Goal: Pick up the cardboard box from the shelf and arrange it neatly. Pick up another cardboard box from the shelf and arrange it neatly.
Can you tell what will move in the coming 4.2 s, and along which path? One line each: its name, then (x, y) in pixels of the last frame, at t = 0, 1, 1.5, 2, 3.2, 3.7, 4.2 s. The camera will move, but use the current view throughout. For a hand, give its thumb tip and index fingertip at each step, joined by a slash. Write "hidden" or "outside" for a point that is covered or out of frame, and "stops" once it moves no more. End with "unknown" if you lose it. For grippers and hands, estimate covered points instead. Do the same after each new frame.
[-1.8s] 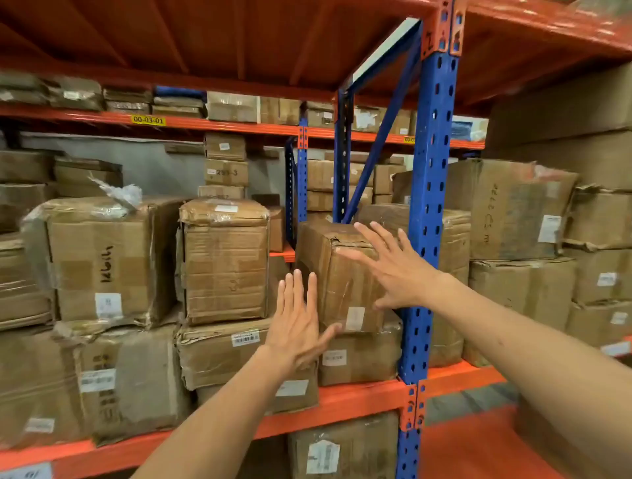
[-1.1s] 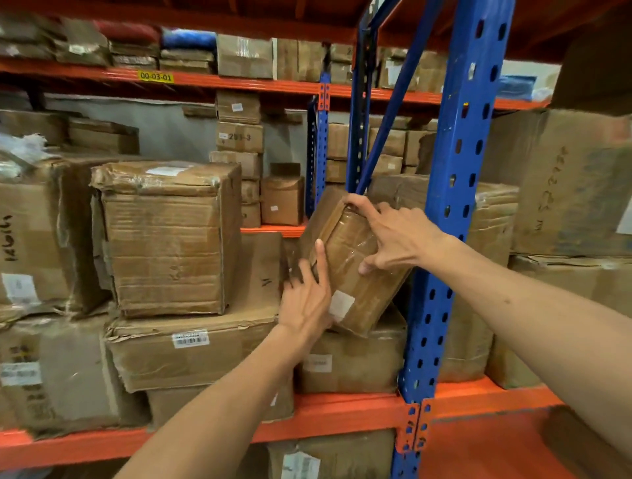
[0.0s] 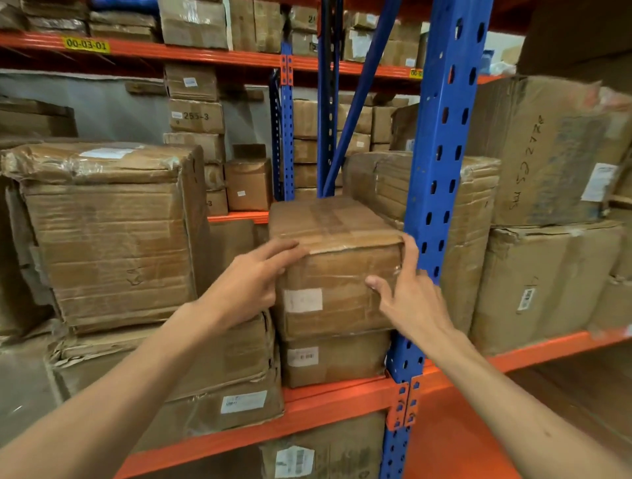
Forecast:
creased cardboard box with taped end: (114, 237) (114, 237) (162, 238) (211, 221) (345, 196) (241, 206) (241, 206)
cardboard box marked 'lebih': (15, 267) (15, 267) (15, 267) (15, 267) (15, 267) (15, 267) outside
left hand: (277, 278)/(308, 244) (163, 273)/(140, 239) (155, 301)/(80, 239) (170, 280)/(131, 220) (306, 173)/(315, 134) (96, 198)/(42, 139) outside
right hand: (368, 270)/(406, 226) (141, 197)/(141, 93) (137, 239)/(59, 154) (195, 226)/(159, 113) (357, 203)/(362, 128) (137, 175)/(138, 71) outside

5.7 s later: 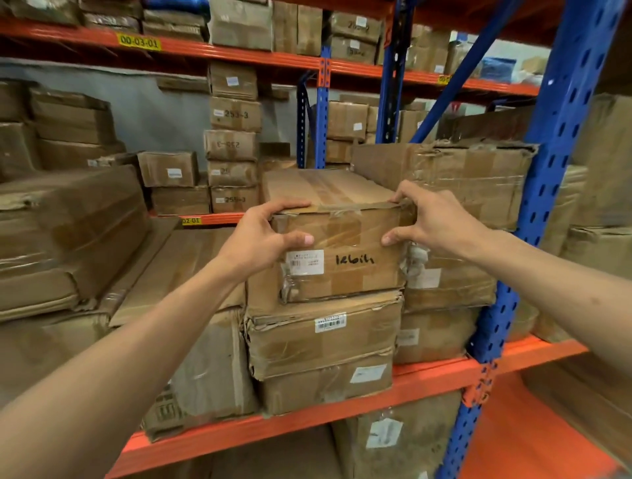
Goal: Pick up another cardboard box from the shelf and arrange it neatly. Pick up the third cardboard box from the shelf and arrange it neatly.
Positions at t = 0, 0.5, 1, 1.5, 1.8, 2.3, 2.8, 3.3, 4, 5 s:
flat cardboard box with handwriting: outside outside outside outside outside outside (253, 128) (355, 176) (338, 175) (343, 167)
cardboard box with slanted white label: (64, 242) (64, 242) (64, 242) (64, 242) (64, 242) (64, 242) (64, 242) (64, 242) (64, 242) (16, 230)
left hand: (313, 241)/(311, 202) (298, 243)/(230, 184) outside outside outside outside (240, 139)/(210, 114) (348, 205)/(315, 161) (192, 203)/(139, 144) outside
right hand: (380, 245)/(392, 207) (323, 247)/(328, 175) (27, 235)/(34, 146) outside outside outside (289, 135)/(305, 113) (385, 186)/(386, 156) (311, 171)/(315, 124) outside/(49, 170)

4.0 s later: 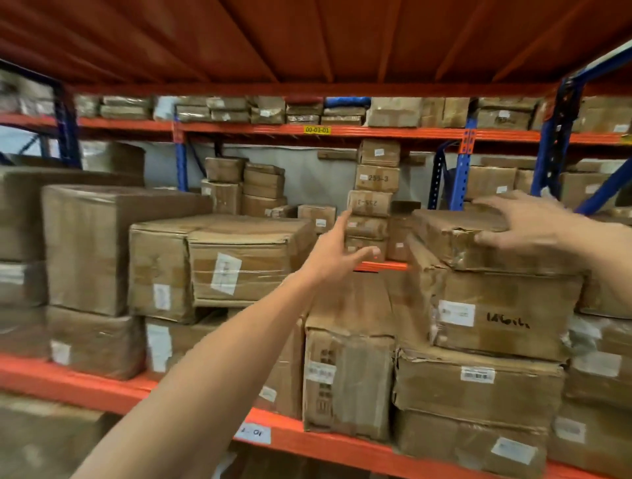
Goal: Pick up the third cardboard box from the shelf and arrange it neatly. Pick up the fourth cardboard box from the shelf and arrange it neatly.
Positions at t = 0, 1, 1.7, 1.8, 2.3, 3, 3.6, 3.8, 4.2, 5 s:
flat cardboard box with handwriting: (499, 242) (522, 241) stops
cardboard box with slanted white label: (247, 262) (265, 254) (330, 256) (333, 253) (386, 265) (365, 253) stops
cardboard box marked 5472: (161, 272) (161, 272) (161, 272) (161, 272) (161, 272) (161, 272) (161, 272) (164, 265) (181, 261) (212, 257)
left hand: (379, 251)/(348, 210) (223, 271)/(258, 209) (321, 259)/(321, 191) (326, 255)/(321, 187) (380, 268)/(375, 207) (292, 262)/(281, 197) (170, 290)/(122, 266) (172, 294)/(127, 280) (176, 292)/(157, 276) (206, 277)/(203, 229)
right hand: (470, 237)/(474, 199) (270, 258)/(292, 221) (336, 250)/(363, 179) (338, 249)/(357, 191) (384, 256)/(412, 198) (329, 216)/(352, 160) (159, 259)/(163, 211) (150, 256)/(150, 215) (187, 256)/(172, 205) (229, 249)/(264, 226)

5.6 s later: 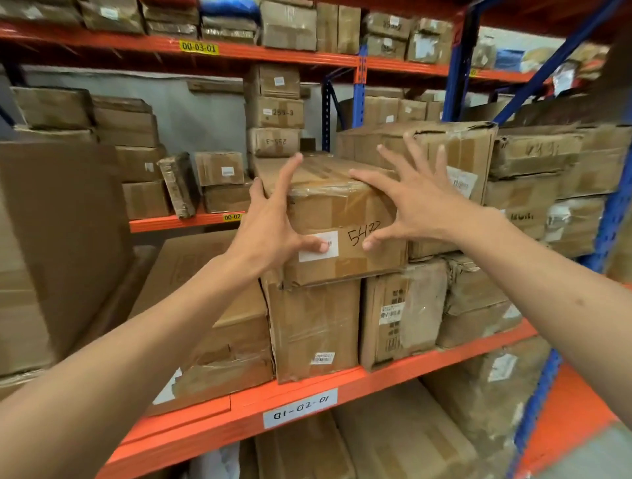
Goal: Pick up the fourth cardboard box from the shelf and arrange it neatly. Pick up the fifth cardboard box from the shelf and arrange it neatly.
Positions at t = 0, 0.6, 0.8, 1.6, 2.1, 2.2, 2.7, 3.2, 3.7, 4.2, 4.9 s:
cardboard box marked 5472: (341, 227) (333, 218) (335, 217) (338, 212) (341, 209) (341, 209) (341, 209) (341, 209) (341, 209) (341, 209) hidden
cardboard box marked 3503: (49, 252) (49, 252) (49, 252) (49, 252) outside outside (12, 254) (129, 271) (136, 267) (138, 272) (22, 280)
left hand: (334, 249)/(302, 159) (324, 242)/(295, 182) (308, 263)/(291, 174) outside outside outside (69, 298)/outside (126, 313)/(118, 204) (112, 297)/(77, 224) (103, 316)/(31, 226) outside
right hand: (361, 245)/(353, 165) (357, 241)/(357, 172) (358, 240)/(360, 171) outside outside outside (84, 252)/(62, 128) (189, 285)/(216, 200) (195, 270)/(188, 198) (203, 289)/(197, 200) outside

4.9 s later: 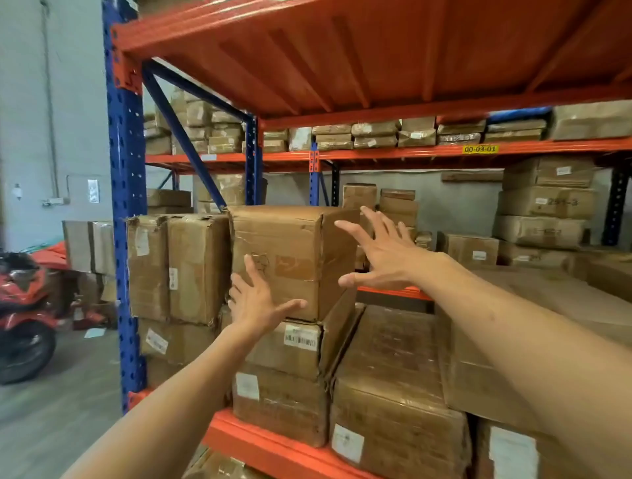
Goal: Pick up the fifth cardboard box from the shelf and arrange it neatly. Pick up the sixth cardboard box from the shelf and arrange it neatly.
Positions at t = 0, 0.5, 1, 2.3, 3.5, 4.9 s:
cardboard box marked 1028: (286, 259) (285, 263) (312, 243) (379, 282) (369, 312) (321, 298)
left hand: (307, 300)/(242, 254) (288, 298)/(228, 261) (302, 267)/(244, 228) (369, 285)/(359, 222) (367, 324)/(366, 273) (256, 353)/(230, 295)
right hand: (340, 278)/(337, 219) (296, 255)/(302, 208) (338, 262)/(359, 202) (398, 273)/(418, 232) (394, 336)/(401, 274) (290, 386)/(294, 304)

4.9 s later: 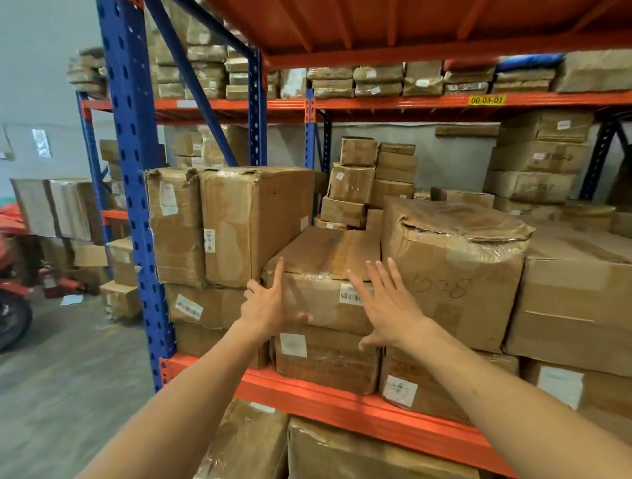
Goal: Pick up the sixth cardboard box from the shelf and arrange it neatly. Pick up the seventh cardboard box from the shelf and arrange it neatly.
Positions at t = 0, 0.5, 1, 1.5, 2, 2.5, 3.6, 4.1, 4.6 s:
narrow cardboard box with small barcode sticker: (247, 225) (247, 225) (240, 227) (264, 218) (317, 241) (318, 246) (333, 240) (316, 251) (316, 251)
narrow worn cardboard box with torn white label: (178, 227) (178, 227) (178, 227) (178, 227) (178, 227) (178, 227) (178, 227) (178, 227) (191, 228)
left hand: (313, 315)/(276, 257) (294, 295)/(271, 246) (237, 261)/(226, 278) (255, 236)/(227, 254) (286, 222)/(252, 212) (279, 219)/(271, 210) (250, 233)/(227, 235) (186, 262)/(142, 260) (191, 251)/(184, 255)
right hand: (355, 345)/(351, 264) (308, 290)/(329, 230) (220, 202)/(230, 162) (264, 193)/(283, 157) (342, 246)/(373, 231) (325, 236)/(347, 215) (332, 239)/(362, 194) (165, 207)/(169, 146) (173, 217)/(170, 169)

